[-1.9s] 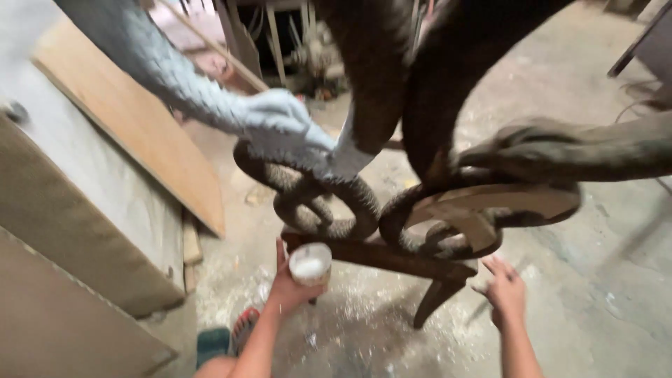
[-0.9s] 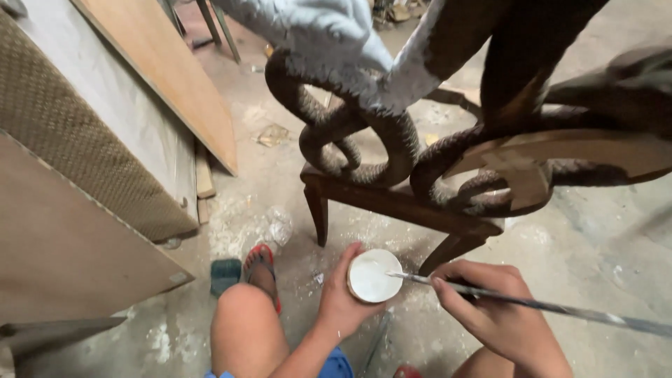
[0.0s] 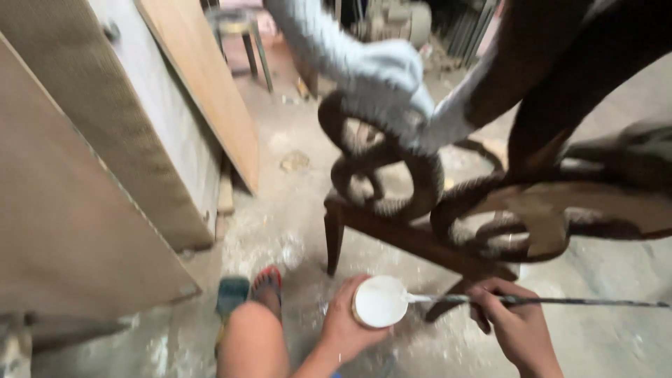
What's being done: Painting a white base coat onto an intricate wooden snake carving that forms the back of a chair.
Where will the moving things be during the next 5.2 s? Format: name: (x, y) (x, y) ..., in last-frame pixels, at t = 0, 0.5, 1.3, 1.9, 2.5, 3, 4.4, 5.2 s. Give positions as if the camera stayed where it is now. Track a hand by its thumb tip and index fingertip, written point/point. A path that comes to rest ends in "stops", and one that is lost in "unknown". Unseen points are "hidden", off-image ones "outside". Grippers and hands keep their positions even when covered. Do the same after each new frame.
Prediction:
small cup of white paint: (379, 302) (373, 290) (372, 294) (372, 300) (372, 300) (373, 299) (375, 307) (364, 302)
long thin paintbrush: (530, 300) (602, 243) (592, 229) (566, 263) (576, 252) (576, 255) (493, 310) (548, 295)
left hand: (388, 329)/(370, 280) (383, 315)/(365, 270) (380, 323)/(371, 276) (381, 328)/(370, 279) (380, 328)/(371, 278) (380, 329)/(373, 279) (379, 337)/(364, 281) (374, 331)/(357, 281)
right hand: (477, 291)/(470, 304) (552, 202)/(538, 200) (511, 177)/(503, 173) (482, 199)/(482, 182) (501, 196)/(493, 188) (501, 200)/(494, 191) (417, 303)/(416, 302) (481, 277)/(473, 279)

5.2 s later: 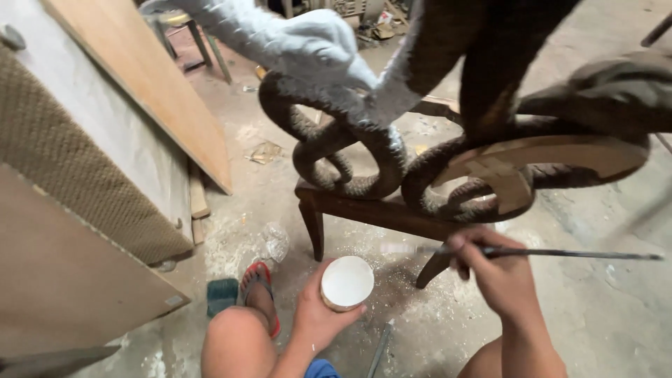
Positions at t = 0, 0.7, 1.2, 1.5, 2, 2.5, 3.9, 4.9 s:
long thin paintbrush: (523, 252) (558, 219) (559, 214) (553, 219) (553, 226) (520, 248) (520, 253) (532, 229)
right hand: (457, 243)/(449, 247) (481, 174)/(474, 171) (479, 165)/(470, 163) (470, 167)/(465, 161) (474, 176)/(465, 173) (443, 184)/(443, 172) (434, 186)/(429, 173) (454, 166)/(452, 151)

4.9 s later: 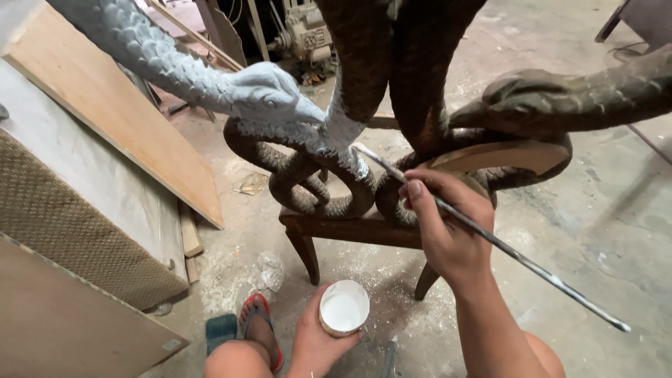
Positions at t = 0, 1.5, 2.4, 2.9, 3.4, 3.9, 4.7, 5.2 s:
small cup of white paint: (343, 309) (344, 309) (345, 310) (346, 311) (346, 310) (346, 312) (348, 310) (357, 320)
long thin paintbrush: (485, 235) (434, 278) (454, 271) (450, 272) (444, 274) (469, 271) (506, 269) (427, 289)
left hand: (357, 334)/(334, 286) (359, 337)/(336, 288) (358, 338)/(337, 288) (358, 340)/(338, 290) (358, 339)/(338, 289) (360, 338)/(338, 290) (360, 339)/(335, 288) (365, 349)/(343, 295)
right hand: (409, 185)/(406, 172) (395, 238)/(393, 224) (403, 224)/(400, 208) (391, 224)/(385, 212) (394, 233)/(390, 219) (399, 217)/(396, 205) (407, 264)/(404, 258) (377, 304)/(377, 305)

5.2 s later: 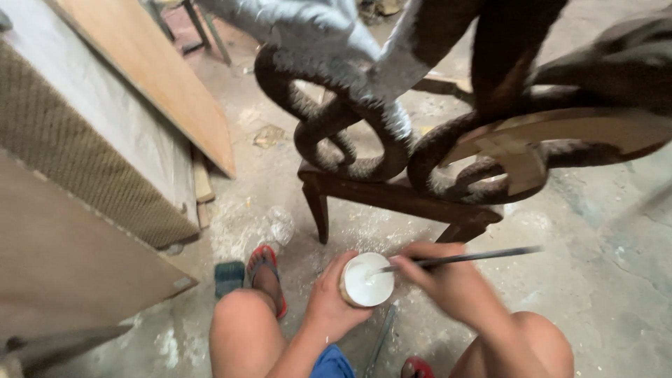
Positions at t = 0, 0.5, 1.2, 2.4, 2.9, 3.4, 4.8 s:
small cup of white paint: (368, 280) (402, 318) (397, 313) (374, 279) (376, 283) stops
long thin paintbrush: (452, 259) (502, 291) (508, 292) (578, 189) (574, 194) (554, 224) (535, 231)
left hand: (373, 309)/(356, 255) (404, 353)/(394, 297) (400, 348)/(388, 286) (384, 311)/(365, 256) stops
right hand: (396, 268)/(396, 269) (469, 292)/(464, 296) (476, 290)/(469, 292) (481, 142)/(479, 137) (477, 140)/(473, 139) (469, 162)/(467, 155) (454, 173)/(454, 162)

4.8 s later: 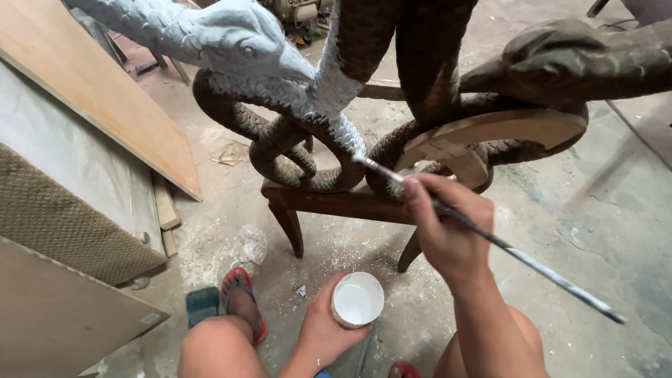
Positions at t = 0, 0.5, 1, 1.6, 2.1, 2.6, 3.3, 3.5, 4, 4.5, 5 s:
small cup of white paint: (357, 300) (358, 297) (355, 298) (342, 287) (340, 289) (336, 283) (340, 287) stops
long thin paintbrush: (485, 235) (478, 237) (499, 266) (408, 274) (475, 252) (532, 237) (471, 221) (457, 233) (444, 246) (434, 263) (413, 259)
left hand: (365, 329)/(344, 274) (365, 328)/(345, 274) (366, 324)/(346, 273) (354, 315)/(330, 266) (352, 315)/(326, 265) (349, 310)/(324, 264) (353, 313)/(327, 264) (354, 314)/(331, 266) stops
right hand: (407, 187)/(407, 176) (409, 193)/(411, 183) (410, 215)/(408, 206) (363, 283)/(366, 287) (424, 256)/(420, 270) (446, 197)/(442, 181) (414, 176)/(411, 172) (406, 189)/(404, 180) (401, 198)/(400, 187) (397, 221)/(397, 208) (391, 234)/(387, 214)

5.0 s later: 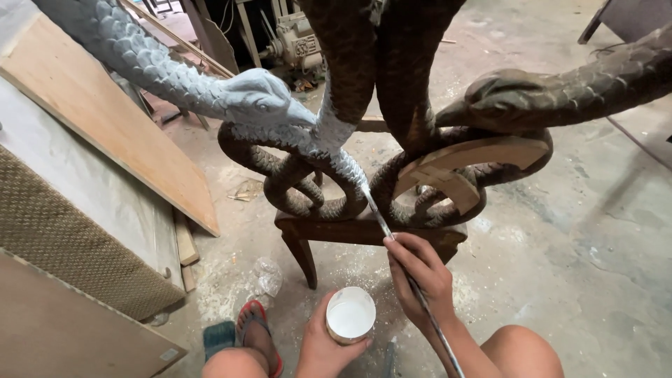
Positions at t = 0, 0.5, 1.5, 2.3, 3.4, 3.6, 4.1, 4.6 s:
small cup of white paint: (350, 315) (350, 315) (350, 317) (349, 317) (337, 326) (334, 331) (343, 328) (342, 331)
long thin paintbrush: (413, 283) (414, 288) (421, 287) (397, 285) (433, 266) (446, 263) (457, 314) (394, 336)
wooden chair with carved snake back: (373, 160) (373, 160) (373, 160) (373, 160) (384, 163) (399, 161) (375, 164) (375, 164)
left hand: (366, 342)/(341, 293) (366, 343)/(340, 293) (365, 345)/(341, 296) (364, 345)/(340, 296) (353, 352)/(332, 303) stops
right hand: (391, 260)/(385, 241) (391, 264)/(386, 244) (394, 260)/(394, 243) (381, 263)/(378, 243) (410, 271)/(437, 235) (427, 265)/(436, 239) (401, 325)/(398, 323) (353, 335)/(354, 333)

